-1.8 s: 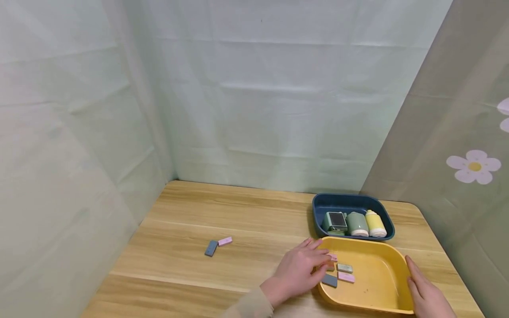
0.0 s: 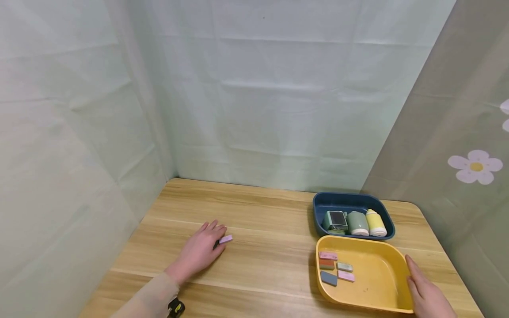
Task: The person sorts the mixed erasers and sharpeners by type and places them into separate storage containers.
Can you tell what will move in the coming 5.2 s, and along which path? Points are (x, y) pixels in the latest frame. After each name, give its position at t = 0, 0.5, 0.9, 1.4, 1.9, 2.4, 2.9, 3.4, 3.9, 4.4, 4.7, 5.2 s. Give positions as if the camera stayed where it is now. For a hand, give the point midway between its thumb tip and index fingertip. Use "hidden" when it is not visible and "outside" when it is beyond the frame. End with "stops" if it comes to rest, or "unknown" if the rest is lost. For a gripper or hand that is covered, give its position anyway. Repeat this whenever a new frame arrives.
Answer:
pink eraser: (226, 238) (226, 238) (226, 239) (226, 239) (227, 236) (233, 237) (248, 237) (257, 238) (283, 247) (318, 261) (332, 269) (350, 285)
left hand: (217, 238) (219, 238) (218, 240) (218, 240) (217, 238) (225, 238) (239, 239) (247, 240) (274, 250) (309, 261) (323, 271) (340, 286)

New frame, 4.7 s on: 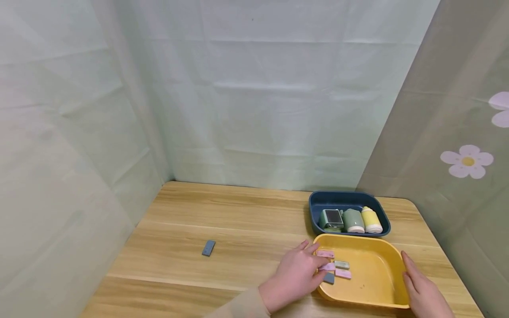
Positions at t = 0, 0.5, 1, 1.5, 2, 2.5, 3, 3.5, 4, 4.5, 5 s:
pink eraser: (328, 267) (347, 282) (354, 288) (347, 290) stops
left hand: (320, 269) (337, 284) (344, 289) (346, 287) (347, 284) (345, 282) (316, 268) (262, 250) (212, 242) (203, 246) (202, 247)

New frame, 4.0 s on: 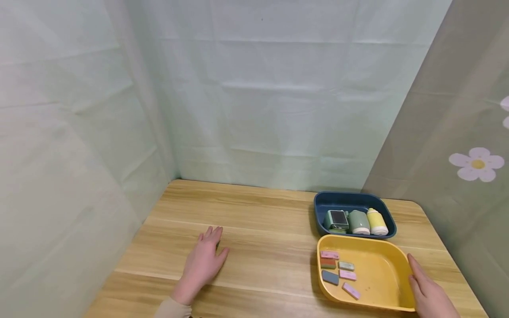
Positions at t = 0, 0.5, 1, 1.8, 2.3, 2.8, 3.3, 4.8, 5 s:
blue-gray eraser: (214, 246) (214, 246) (215, 246) (214, 246) (214, 247) (218, 245) (231, 243) (331, 260) (336, 261)
left hand: (217, 240) (208, 244) (207, 245) (206, 246) (206, 246) (210, 243) (225, 241) (325, 260) (328, 262)

